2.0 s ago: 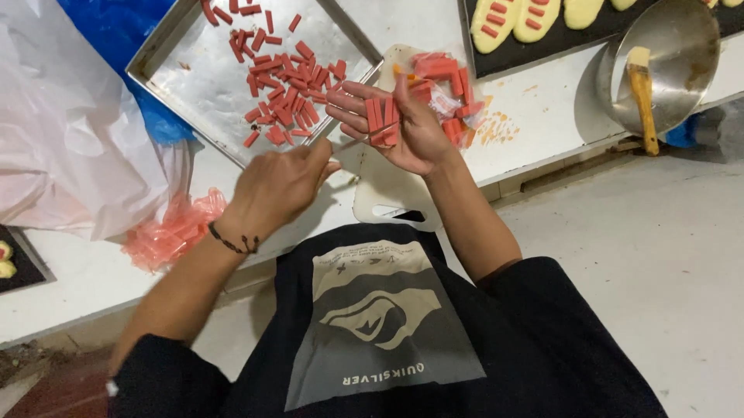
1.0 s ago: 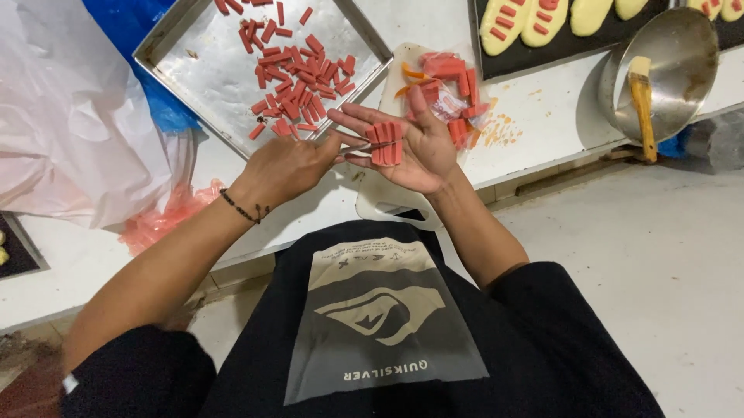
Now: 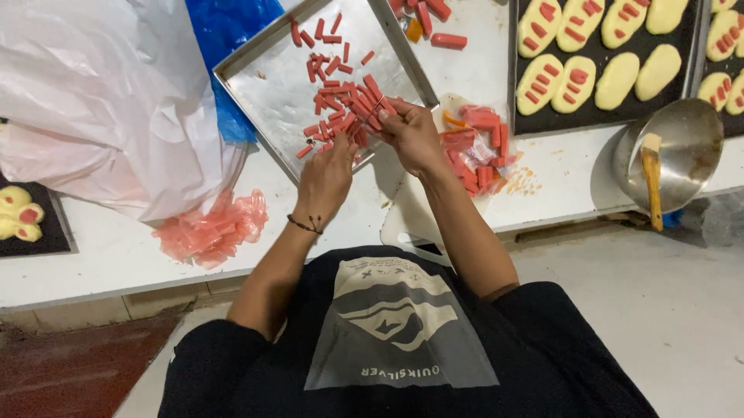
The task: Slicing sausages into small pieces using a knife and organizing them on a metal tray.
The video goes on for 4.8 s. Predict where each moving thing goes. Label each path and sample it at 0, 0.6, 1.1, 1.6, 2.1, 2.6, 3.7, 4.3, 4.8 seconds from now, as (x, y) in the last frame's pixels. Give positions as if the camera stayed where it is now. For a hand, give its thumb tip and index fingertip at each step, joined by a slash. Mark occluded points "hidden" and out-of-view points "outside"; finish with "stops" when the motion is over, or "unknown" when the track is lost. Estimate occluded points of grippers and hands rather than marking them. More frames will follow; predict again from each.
black-handled knife: (352, 130) (343, 85) (339, 62) (362, 62) (327, 94) (205, 202) (448, 165) (398, 169) (419, 159)
pink plastic sausage casing: hidden (367, 117) (382, 119) (383, 110) (371, 128) (234, 215) hidden hidden hidden
short red sausage: hidden hidden hidden hidden hidden hidden hidden (484, 125) (526, 138)
left hand: (353, 145)/(348, 149) (375, 120)/(349, 82) (355, 97)/(353, 97) (398, 112)/(394, 113) (360, 123)/(358, 134) (222, 221)/(221, 232) (439, 196)/(436, 184) (395, 198)/(390, 185) (414, 184)/(409, 171)
right hand: (377, 109)/(372, 98) (370, 116)/(361, 104) (392, 130)/(379, 117) (396, 104)/(390, 109) (383, 128)/(396, 124) (404, 116)/(401, 98) (476, 166)/(472, 141) (481, 128)/(479, 130) (517, 148)/(520, 127)

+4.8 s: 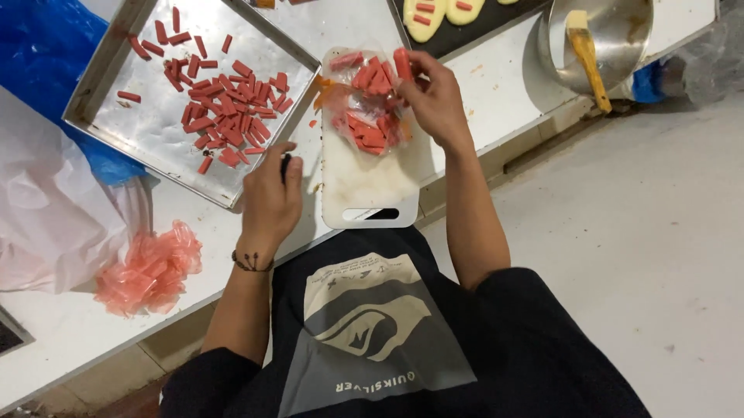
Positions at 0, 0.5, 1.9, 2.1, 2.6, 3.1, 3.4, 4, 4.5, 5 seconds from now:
black-handled knife: (294, 130) (372, 109) (397, 103) (399, 104) (390, 106) (390, 107) (388, 87) (393, 104) (413, 70) (400, 91)
short red sausage: (403, 66) (430, 83) (408, 80) (410, 82) (397, 88) (397, 95) (401, 97) (405, 93) (433, 72) (419, 78)
left hand: (296, 159)/(294, 147) (378, 130)/(376, 112) (386, 128)/(383, 129) (397, 125)/(387, 127) (394, 125)/(380, 117) (392, 124)/(380, 114) (382, 112)/(388, 124) (383, 128)/(377, 137) (408, 107)/(409, 72) (389, 126)/(376, 112)
right hand: (398, 80)/(393, 56) (428, 73)/(435, 81) (414, 77)/(411, 60) (415, 79)/(413, 62) (402, 89)/(397, 70) (403, 89)/(395, 77) (403, 94)/(399, 79) (402, 96)/(402, 76) (435, 78)/(431, 60) (404, 85)/(417, 61)

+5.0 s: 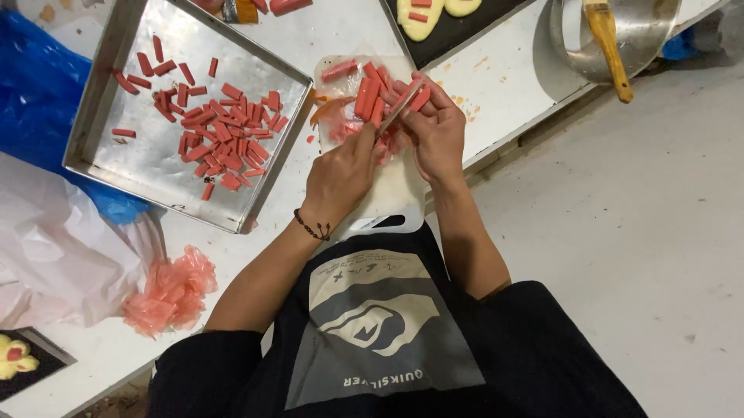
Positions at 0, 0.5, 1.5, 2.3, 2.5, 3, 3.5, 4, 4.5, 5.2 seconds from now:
black-handled knife: (394, 111) (386, 123) (377, 118) (345, 83) (375, 57) (373, 88) (391, 116) (389, 117) (388, 122) (345, 139)
short red sausage: (414, 95) (405, 103) (398, 104) (407, 87) (414, 84) (401, 91) (397, 90) (393, 90) (403, 93) (374, 118)
left hand: (385, 150)/(371, 134) (374, 160)/(367, 138) (370, 144)/(365, 156) (375, 117)/(362, 103) (396, 100)/(379, 105) (378, 118)/(366, 108) (386, 150)/(376, 147) (385, 152)/(372, 150) (389, 147)/(385, 145) (317, 156)/(304, 157)
right hand: (398, 106)/(411, 75) (384, 117)/(402, 76) (389, 121)/(392, 81) (414, 97)/(422, 65) (420, 88)/(428, 64) (410, 91)/(415, 62) (395, 101)/(411, 56) (392, 107)/(406, 62) (396, 111)/(409, 71) (370, 131)/(360, 98)

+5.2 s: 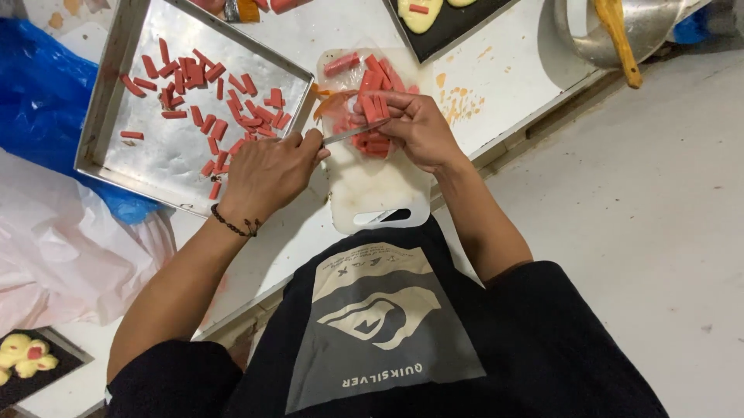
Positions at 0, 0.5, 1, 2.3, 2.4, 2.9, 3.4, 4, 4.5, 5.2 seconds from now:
black-handled knife: (346, 135) (331, 133) (299, 146) (179, 136) (179, 110) (178, 131) (119, 183) (74, 342) (61, 375) (272, 204)
short red sausage: (375, 113) (362, 117) (324, 119) (256, 139) hidden hidden hidden hidden hidden hidden
pink plastic sausage casing: hidden hidden hidden (255, 137) (252, 145) (241, 163) (211, 189) (134, 327) hidden hidden
left hand: (319, 152)/(307, 154) (302, 152)/(293, 157) (293, 165)/(279, 166) (206, 152)/(173, 130) (233, 141)/(206, 121) (251, 147)/(252, 146) (186, 177)/(188, 173) (144, 319)/(140, 319) (94, 352)/(100, 353) (263, 227)/(265, 221)
right hand: (372, 126)/(360, 93) (365, 131)/(353, 104) (328, 135)/(315, 102) (264, 150)/(255, 151) (262, 164)/(250, 159) (225, 187)/(232, 142) (213, 194)/(217, 178) (205, 142)/(181, 145) (380, 66)/(367, 36) (358, 133)/(377, 127)

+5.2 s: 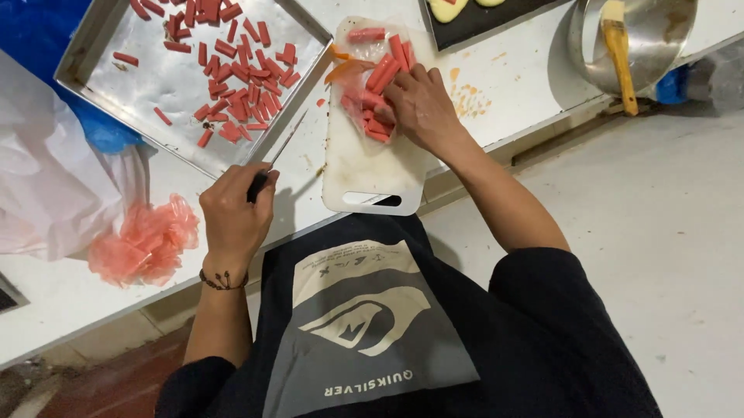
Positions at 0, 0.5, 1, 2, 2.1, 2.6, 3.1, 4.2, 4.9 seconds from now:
black-handled knife: (279, 153) (346, 107) (382, 107) (375, 108) (374, 108) (377, 108) (365, 89) (371, 98) (373, 129)
long red sausage: (382, 75) (393, 76) (406, 60) (385, 83) (385, 83) (388, 84) (388, 94) (389, 89) (384, 90)
left hand: (266, 175)/(269, 169) (342, 148)/(341, 124) (363, 149)/(362, 124) (365, 134)/(348, 139) (368, 134)/(347, 137) (370, 131)/(356, 128) (360, 129)/(352, 140) (365, 123)/(359, 137) (372, 154)/(355, 154)
right hand: (375, 104)/(394, 103) (396, 96)/(388, 26) (413, 55)/(425, 4) (398, 69)/(390, 38) (400, 72)/(389, 40) (404, 74)/(400, 44) (403, 88)/(402, 62) (393, 81)/(398, 57) (406, 84)/(397, 55)

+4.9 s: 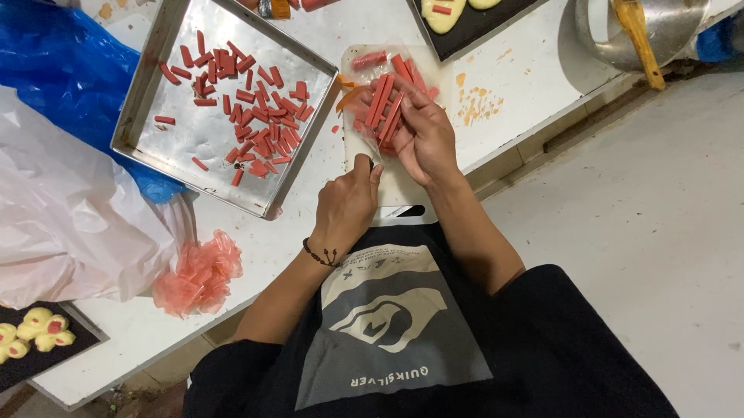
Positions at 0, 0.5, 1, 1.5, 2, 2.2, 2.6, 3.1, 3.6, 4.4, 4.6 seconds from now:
black-handled knife: (379, 149) (381, 141) (380, 128) (371, 121) (388, 105) (390, 106) (344, 168) (352, 168) (342, 165) (262, 163) (244, 161)
long red sausage: (385, 109) (386, 105) (386, 109) (385, 111) (376, 145) (379, 143) (375, 143) (377, 152) (372, 151) (284, 141) (255, 136)
left hand: (380, 172)/(365, 174) (382, 167)/(368, 165) (376, 158)/(369, 172) (372, 155)/(371, 159) (392, 169)/(382, 115) (392, 174)/(381, 110) (307, 182)/(309, 175) (298, 179)/(316, 173) (287, 172)/(303, 174) (228, 180)/(236, 178) (212, 181)/(221, 178)
right hand: (403, 102)/(391, 76) (401, 100)/(392, 76) (399, 94)/(380, 80) (392, 100)/(383, 73) (375, 132)/(373, 89) (374, 139)/(371, 97) (377, 165)/(366, 98) (375, 166)/(359, 103) (376, 168)/(361, 108) (285, 156)/(278, 141) (254, 154)/(249, 141)

